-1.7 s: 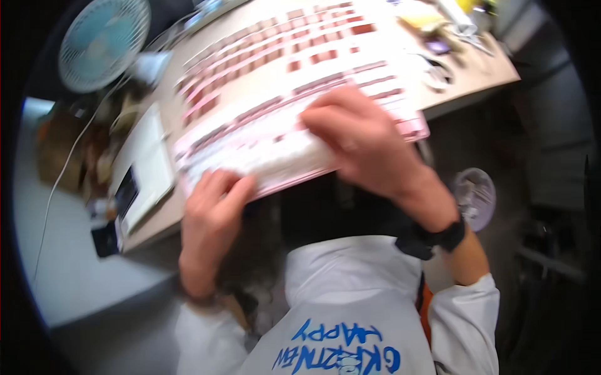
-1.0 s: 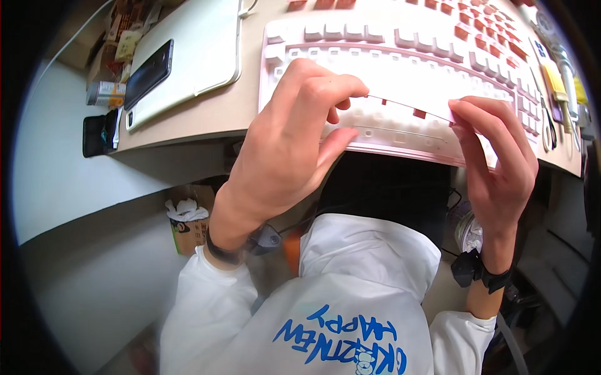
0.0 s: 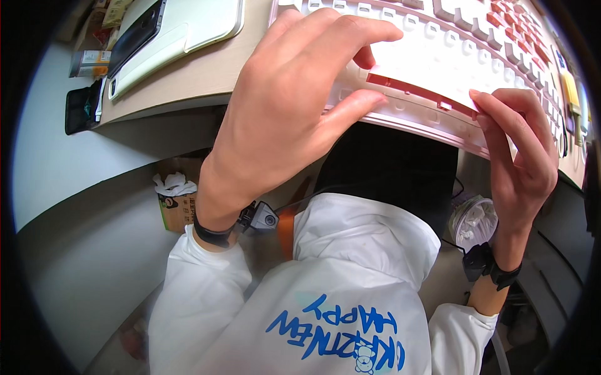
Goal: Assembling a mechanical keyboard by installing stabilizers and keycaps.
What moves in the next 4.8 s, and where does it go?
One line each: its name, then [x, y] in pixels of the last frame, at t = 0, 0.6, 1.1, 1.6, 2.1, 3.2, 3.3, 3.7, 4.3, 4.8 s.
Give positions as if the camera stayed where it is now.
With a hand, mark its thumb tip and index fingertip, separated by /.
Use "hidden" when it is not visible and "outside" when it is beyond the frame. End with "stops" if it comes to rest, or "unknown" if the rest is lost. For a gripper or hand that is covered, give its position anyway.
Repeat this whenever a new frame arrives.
pink spacebar keycap: [423, 90] [430, 98] [423, 96] [424, 93] [426, 91] [436, 97] [435, 97] [434, 96] [433, 99] [432, 102]
left hand: [367, 98]/[404, 42] [366, 93]/[405, 52] [364, 90]/[398, 67] [363, 91]/[396, 67] [366, 88]/[401, 68] [353, 90]/[389, 72] [353, 90]/[387, 72] [341, 88]/[379, 70] [347, 91]/[379, 76] [354, 99]/[383, 81]
right hand: [485, 120]/[478, 96] [487, 124]/[479, 98] [486, 121]/[474, 97] [487, 119]/[479, 96] [484, 122]/[473, 97] [488, 128]/[491, 113] [488, 126]/[493, 113] [487, 125]/[493, 121] [486, 130]/[489, 125] [481, 134]/[487, 128]

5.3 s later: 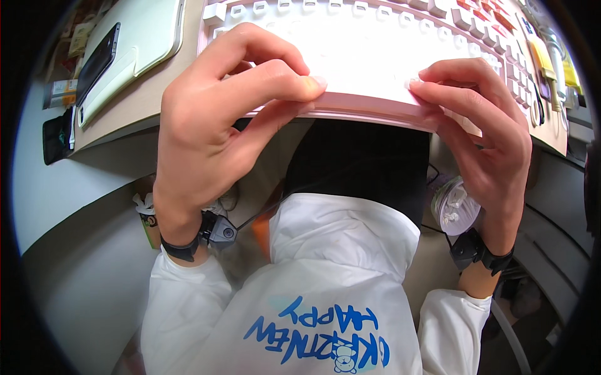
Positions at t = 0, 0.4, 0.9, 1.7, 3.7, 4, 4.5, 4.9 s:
pink spacebar keycap: [366, 97] [367, 90] [367, 83] [362, 94] [363, 95] [361, 93] [369, 93] [367, 91]
left hand: [293, 104]/[313, 87] [291, 100]/[309, 84] [268, 95]/[313, 71] [266, 100]/[305, 89] [308, 116]/[314, 97] [300, 110]/[304, 91] [298, 98]/[314, 81] [297, 99]/[314, 88]
right hand: [434, 116]/[423, 87] [436, 114]/[420, 89] [442, 106]/[426, 81] [440, 112]/[423, 89] [437, 120]/[438, 117] [435, 118]/[435, 113] [439, 118]/[436, 113] [437, 117]/[431, 107]

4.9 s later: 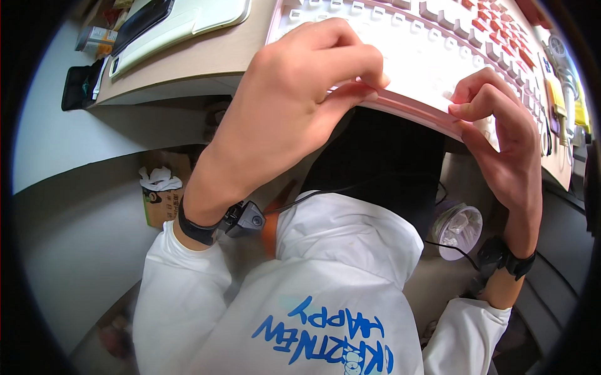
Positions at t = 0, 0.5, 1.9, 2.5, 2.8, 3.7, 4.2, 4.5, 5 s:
pink spacebar keycap: [413, 97] [384, 86] [415, 72] [414, 72] [406, 78] [421, 107] [414, 107] [415, 109] [427, 108]
left hand: [353, 91]/[373, 84] [332, 84]/[361, 63] [345, 67]/[334, 39] [341, 73]/[338, 40] [335, 99]/[331, 52] [356, 119]/[362, 79] [364, 123]/[372, 94] [367, 121]/[382, 97] [428, 145]/[426, 106]
right hand: [464, 131]/[461, 120] [417, 102]/[402, 78] [429, 93]/[431, 60] [434, 101]/[430, 76] [425, 104]/[422, 81] [476, 153]/[474, 123] [468, 154]/[470, 129] [468, 156]/[466, 129] [481, 159]/[482, 136]

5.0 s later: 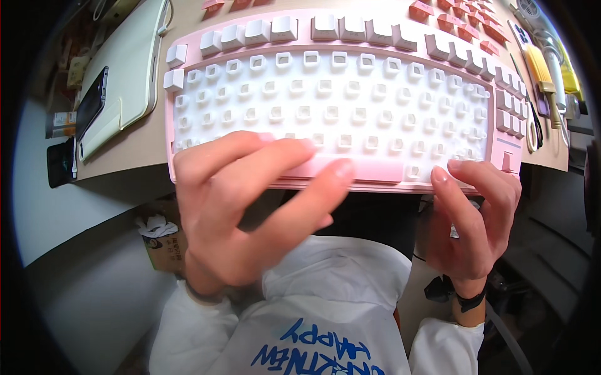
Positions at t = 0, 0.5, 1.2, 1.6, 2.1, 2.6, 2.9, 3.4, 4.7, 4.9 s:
pink spacebar keycap: [329, 169] [340, 171] [340, 175] [341, 176] [347, 176] [361, 180] [358, 182] [370, 197] [341, 139] [334, 129]
left hand: [335, 215]/[326, 168] [351, 202]/[373, 172] [358, 197]/[379, 165] [353, 188]/[383, 165] [370, 192]/[387, 154] [379, 200]/[384, 153] [368, 205]/[388, 151] [387, 234]/[386, 156] [311, 160]/outside [293, 136]/[339, 6]
right hand: [438, 192]/[426, 173] [430, 194]/[417, 183] [420, 203]/[415, 189] [422, 202]/[417, 189] [423, 197]/[416, 187] [417, 198]/[415, 185] [408, 200]/[413, 184] [407, 207]/[414, 185] [419, 193]/[424, 167] [426, 184]/[419, 165]

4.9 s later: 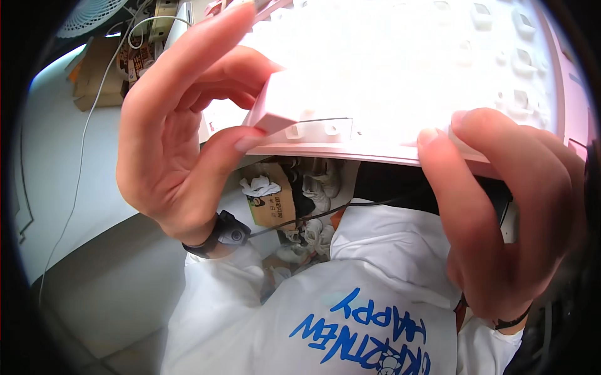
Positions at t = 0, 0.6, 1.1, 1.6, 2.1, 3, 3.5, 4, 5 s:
pink spacebar keycap: [270, 105] [302, 119] [319, 108] [329, 97] [312, 116] [313, 114] [349, 108] [365, 103] [368, 108]
left hand: [240, 120]/[186, 14] [279, 128]/[301, 41] [297, 120]/[329, 52] [282, 109]/[308, 53] [326, 116]/[368, 67] [341, 119]/[356, 81] [356, 109]/[354, 91] [341, 104]/[363, 96] [343, 106]/[358, 100]
right hand: [470, 163]/[438, 134] [443, 168]/[428, 144] [411, 128]/[401, 111] [393, 99]/[415, 105] [403, 92]/[447, 120] [395, 92]/[432, 127] [395, 109]/[434, 133] [408, 127]/[432, 145] [405, 122]/[420, 135]

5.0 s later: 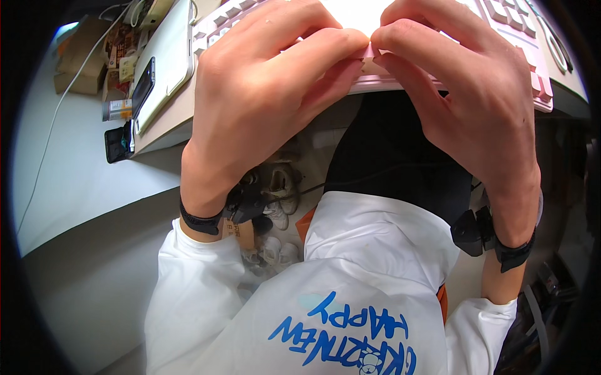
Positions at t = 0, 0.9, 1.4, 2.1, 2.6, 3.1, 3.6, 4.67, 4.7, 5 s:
pink spacebar keycap: [367, 51] [338, 60] [224, 34] [223, 84] [222, 81] [278, 20] [345, 4] [311, 51] stops
metal stabilizer wire: hidden hidden [294, 73] [279, 72] [290, 74] [301, 69] [326, 63] stops
left hand: [341, 60]/[360, 45] [301, 64]/[358, 38] [221, 41]/outside [204, 88]/[221, 44] [205, 85]/[225, 40] [252, 43]/outside [307, 21]/outside [243, 83]/[258, 53] [242, 84]/[258, 55] [246, 84]/[258, 59]
right hand: [393, 58]/[407, 59] [382, 58]/[395, 47] [404, 55]/[383, 38] [397, 86]/[362, 64] [428, 104]/[383, 60] [393, 70]/[370, 44] [378, 10]/outside [406, 36]/[392, 22] [404, 37]/[391, 22] [402, 40]/[388, 26]

